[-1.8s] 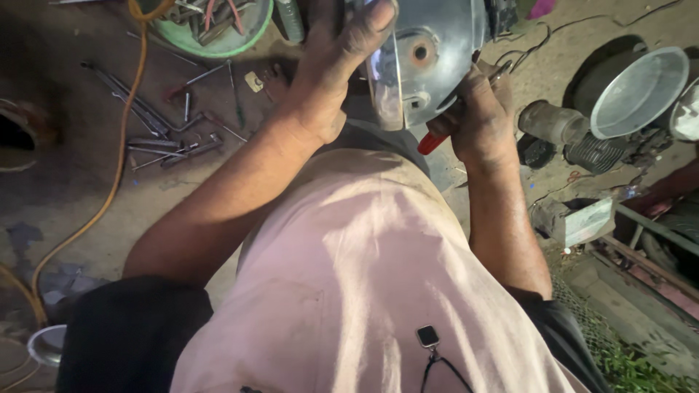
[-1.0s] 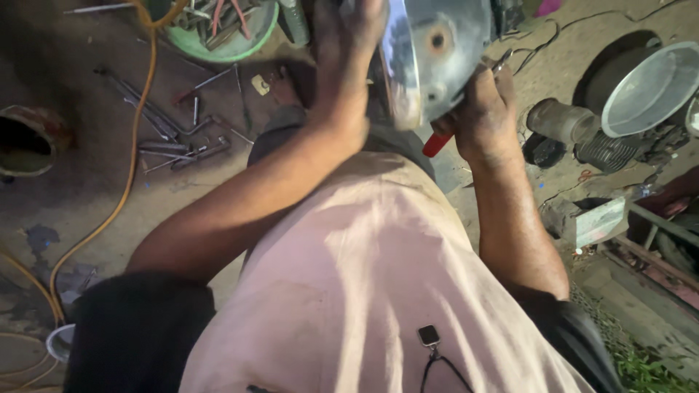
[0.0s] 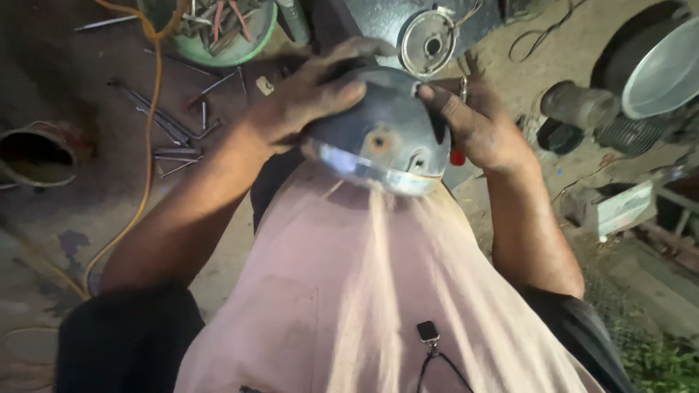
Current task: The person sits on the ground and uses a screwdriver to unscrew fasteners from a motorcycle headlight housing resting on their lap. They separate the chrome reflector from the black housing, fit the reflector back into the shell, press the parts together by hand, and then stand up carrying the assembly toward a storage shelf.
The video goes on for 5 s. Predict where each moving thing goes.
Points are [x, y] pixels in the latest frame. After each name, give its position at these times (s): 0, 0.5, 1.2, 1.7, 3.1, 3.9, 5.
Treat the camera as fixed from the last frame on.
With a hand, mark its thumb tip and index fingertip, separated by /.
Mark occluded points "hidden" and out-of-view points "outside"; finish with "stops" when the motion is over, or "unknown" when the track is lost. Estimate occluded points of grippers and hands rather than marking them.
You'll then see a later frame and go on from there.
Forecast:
black headlight housing shell: [384, 115] [369, 126] [384, 125] [393, 114] [548, 77] [541, 69] [530, 55]
chrome headlight reflector with lens: [371, 171] [371, 194] [396, 182] [402, 173] [538, 149] [538, 138] [529, 132]
red-handled screwdriver: [460, 126] [461, 146] [462, 135] [472, 135] [648, 134] [633, 111] [578, 134]
left hand: [351, 88]/[388, 46] [323, 132]/[330, 67] [394, 193]/[397, 112] [387, 190]/[402, 108] [516, 169]/[557, 80] [528, 159]/[556, 60] [528, 146]/[571, 33]
right hand: [427, 89]/[419, 92] [414, 185]/[422, 86] [406, 166]/[411, 67] [457, 121]/[444, 108] [599, 136]/[593, 123] [579, 115]/[589, 103] [552, 105]/[575, 98]

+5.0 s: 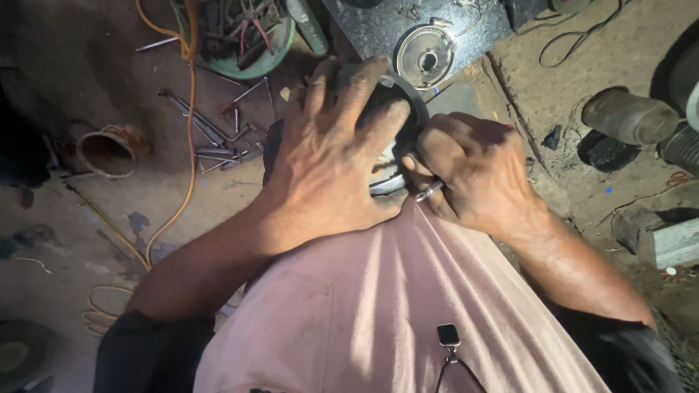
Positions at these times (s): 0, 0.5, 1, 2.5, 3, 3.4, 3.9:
black headlight housing shell: [382, 115] [391, 114] [394, 112] [333, 135] [363, 162] [340, 220] [194, 248]
chrome headlight reflector with lens: [386, 183] [384, 179] [388, 174] [337, 170] [293, 148] [268, 177] [178, 292]
red-handled screwdriver: [437, 187] [439, 180] [434, 169] [450, 166] [372, 194] [336, 238] [420, 169]
left hand: [394, 194]/[402, 101] [398, 188]/[402, 97] [401, 186]/[404, 96] [340, 181]/[336, 97] [220, 115]/[271, 94] [223, 125]/[264, 86] [186, 256]/[242, 240]
right hand: [412, 158]/[435, 153] [407, 167]/[426, 140] [405, 158]/[426, 132] [387, 176]/[419, 131] [325, 218]/[359, 125] [296, 258]/[334, 173] [384, 186]/[407, 172]

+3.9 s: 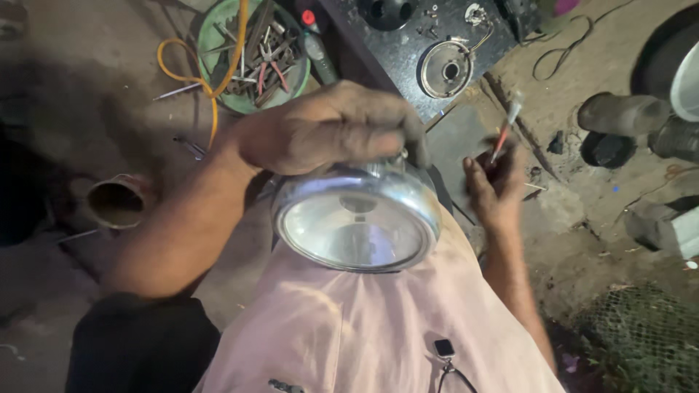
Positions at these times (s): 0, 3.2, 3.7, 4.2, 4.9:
black headlight housing shell: [377, 166] [420, 154] [424, 154] [415, 137] [405, 136]
chrome headlight reflector with lens: [356, 222] [380, 220] [385, 221] [390, 207] [381, 206]
red-handled screwdriver: [502, 136] hidden hidden outside outside
left hand: [395, 153]/[413, 163] [435, 156]/[461, 108] [433, 162]/[459, 123] [430, 133]/[433, 120] [414, 117]/[398, 124]

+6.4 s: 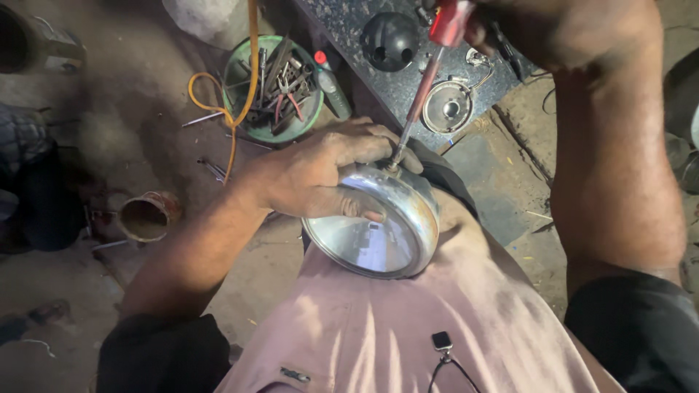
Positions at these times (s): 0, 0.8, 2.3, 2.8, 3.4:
black headlight housing shell: [415, 191] [339, 145] [290, 249] [279, 268] [336, 97]
chrome headlight reflector with lens: [369, 224] [329, 199] [257, 273] [242, 288] [312, 145]
red-handled screwdriver: [437, 60] [343, 47] [263, 169] [264, 192] [388, 156]
left hand: [376, 228]/[403, 165] [344, 187]/[364, 144] [257, 278]/[287, 224] [226, 300]/[269, 244] [254, 141]/[277, 113]
right hand: outside/[507, 17] outside [308, 56]/[306, 78] [324, 131]/[315, 67] [352, 189]/[368, 99]

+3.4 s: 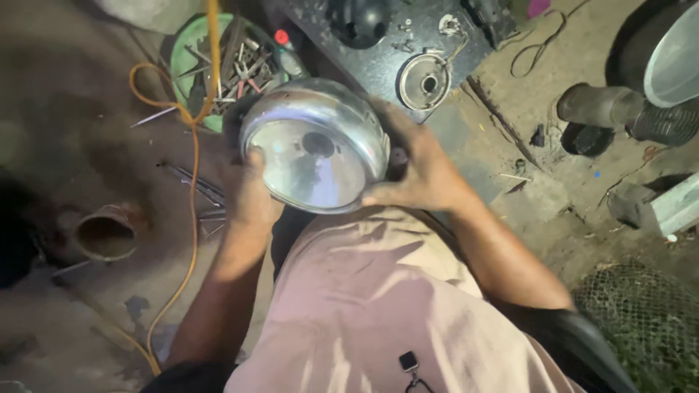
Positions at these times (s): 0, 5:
black headlight housing shell: [333, 96] [365, 59]
chrome headlight reflector with lens: [311, 153] [427, 67]
left hand: [247, 158]/[262, 116] [360, 47]/[351, 41]
right hand: [364, 197]/[369, 95] [415, 40]/[411, 51]

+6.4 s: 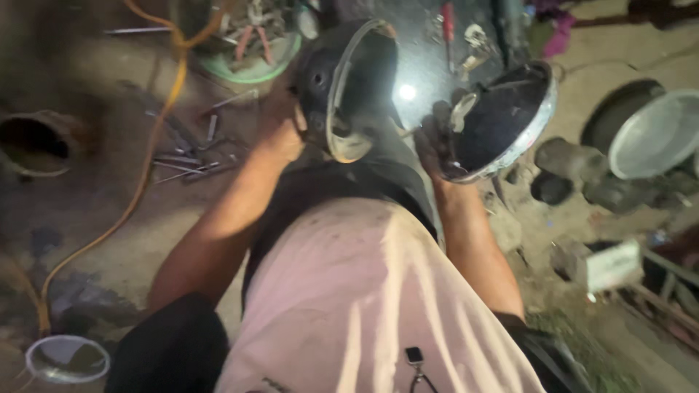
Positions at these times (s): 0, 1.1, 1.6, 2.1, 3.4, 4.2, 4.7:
black headlight housing shell: [344, 90] [347, 117] [312, 126] [309, 140] [369, 130] [384, 134] [370, 121]
chrome headlight reflector with lens: [499, 122] [459, 117] [452, 118] [452, 131] [418, 133] [425, 142] [405, 130]
left hand: [329, 89]/[322, 53] [318, 110]/[338, 83] [264, 106]/[297, 92] [271, 100]/[294, 89] [344, 111]/[353, 74] [350, 138]/[362, 98] [330, 88]/[341, 75]
right hand: [473, 115]/[462, 112] [443, 108]/[414, 83] [423, 102]/[405, 99] [427, 122]/[398, 119] [439, 86]/[395, 79] [370, 119]/[363, 108] [392, 105]/[382, 96]

